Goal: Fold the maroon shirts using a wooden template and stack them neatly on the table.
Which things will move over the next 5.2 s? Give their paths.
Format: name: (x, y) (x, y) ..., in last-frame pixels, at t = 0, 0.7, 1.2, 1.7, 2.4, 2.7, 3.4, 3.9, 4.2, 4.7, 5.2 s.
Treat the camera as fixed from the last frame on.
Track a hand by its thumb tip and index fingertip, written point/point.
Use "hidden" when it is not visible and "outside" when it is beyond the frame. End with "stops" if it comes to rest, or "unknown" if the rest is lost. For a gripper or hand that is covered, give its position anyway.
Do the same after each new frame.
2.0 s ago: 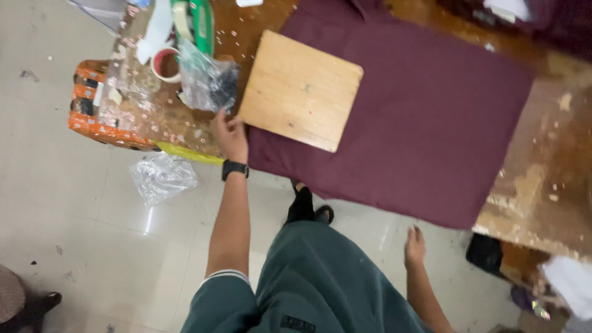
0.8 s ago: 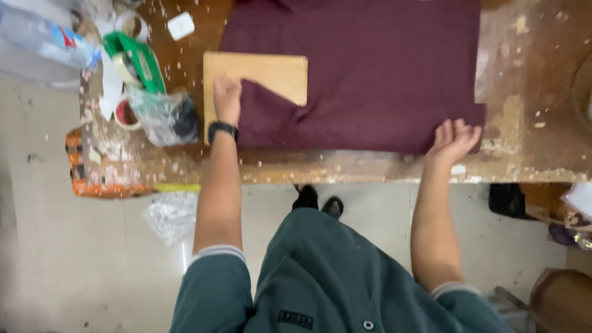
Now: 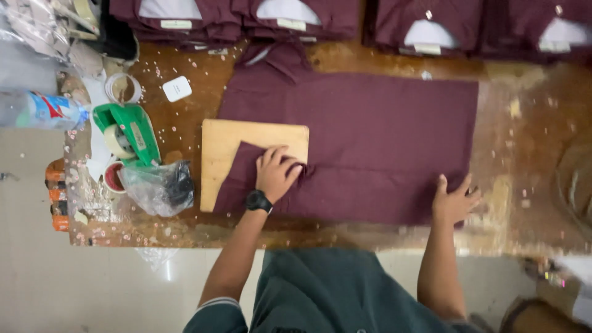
maroon shirt: (356, 148) (346, 165) (343, 178) (348, 171) (344, 168) (331, 169) (326, 164) (317, 180) (318, 185) (309, 173) (311, 176)
left hand: (298, 170)/(295, 163) (240, 121)/(236, 115) (240, 168)/(230, 158) (247, 178)/(241, 165) (343, 197)/(332, 182) (431, 219)/(441, 205) (448, 237)/(454, 219) (361, 214)/(349, 210) (396, 232)/(385, 225) (368, 205)/(364, 203) (313, 250)/(309, 243)
right hand: (439, 180)/(466, 176) (456, 146)/(464, 132) (324, 181)/(329, 161) (306, 169)/(306, 157) (470, 177)/(483, 168) (460, 161)/(472, 148) (444, 149)/(447, 141) (426, 199)/(415, 196) (425, 198)/(407, 189) (398, 209)/(391, 195) (413, 168)/(411, 154)

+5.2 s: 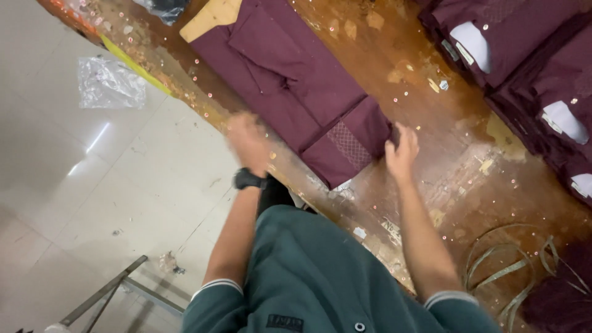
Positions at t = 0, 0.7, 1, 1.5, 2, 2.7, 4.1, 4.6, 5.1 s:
maroon shirt: (296, 93) (299, 84) (277, 61) (251, 45) (249, 2) (273, 70) (264, 67) outside outside
wooden template board: (213, 17) (213, 17) (213, 17) outside (261, 15) (390, 90) stops
left hand: (255, 117)/(257, 113) (336, 194)/(335, 156) (284, 97)/(281, 91) (198, 49)/(195, 55) (185, 54)/(179, 55) (232, 142)/(231, 135) (239, 99)/(232, 92) outside outside
right hand: (384, 141)/(392, 124) (366, 159)/(359, 151) (300, 67)/(306, 67) outside outside (312, 144)/(311, 140) (304, 73)/(324, 66) outside outside

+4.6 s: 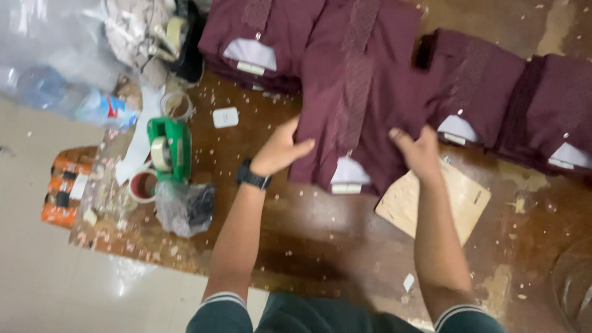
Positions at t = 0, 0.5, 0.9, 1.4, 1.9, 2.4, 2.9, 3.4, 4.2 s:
maroon shirt: (359, 120) (420, 51) stops
maroon shirt: hidden hidden hidden outside outside outside outside outside (504, 297)
left hand: (311, 146)/(311, 116) (146, 261)/(106, 265) (297, 242)/(293, 224) outside outside outside outside outside (378, 310)/(382, 298)
right hand: (384, 129)/(390, 118) (222, 162)/(218, 139) (311, 239)/(309, 224) outside/(251, 331) outside outside outside outside unknown

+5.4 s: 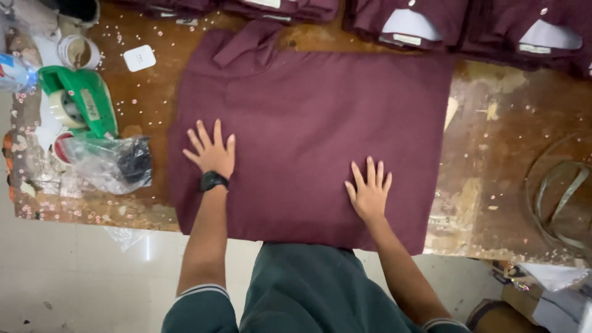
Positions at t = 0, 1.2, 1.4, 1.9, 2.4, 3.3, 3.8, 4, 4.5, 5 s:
wooden template board: (450, 111) (447, 99) (446, 97) (217, 151) (222, 138) stops
maroon shirt: (310, 143) (299, 164) (299, 164) (299, 164) (299, 164) (319, 173) (311, 150) (315, 143) (322, 125) (300, 141)
left hand: (230, 135)/(215, 118) (305, 154)/(304, 137) (224, 183)/(215, 172) (155, 197)/(150, 188) (157, 230)/(156, 224) (183, 162)/(169, 148) (255, 188)/(259, 171) (258, 187)/(263, 170) (199, 81)/(195, 64) (188, 100)/(187, 106)

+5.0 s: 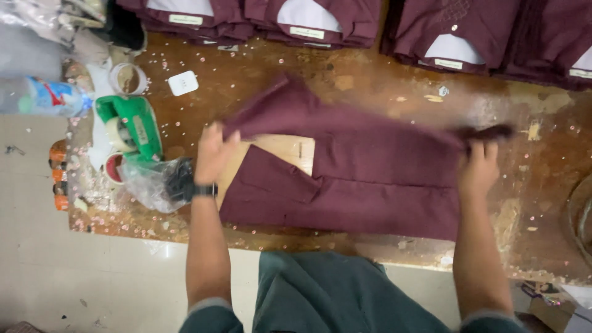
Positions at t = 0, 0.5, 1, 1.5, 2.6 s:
maroon shirt: (347, 171) (340, 198) (338, 210) (358, 204) (321, 197)
left hand: (238, 131)/(236, 135) (245, 173)/(240, 170) (291, 201)/(288, 183) (368, 211)/(362, 193) (364, 220)/(360, 218)
right hand: (462, 151)/(469, 140) (359, 188)/(367, 178) (321, 193)/(324, 176) (487, 200)/(506, 194) (407, 193)/(402, 187)

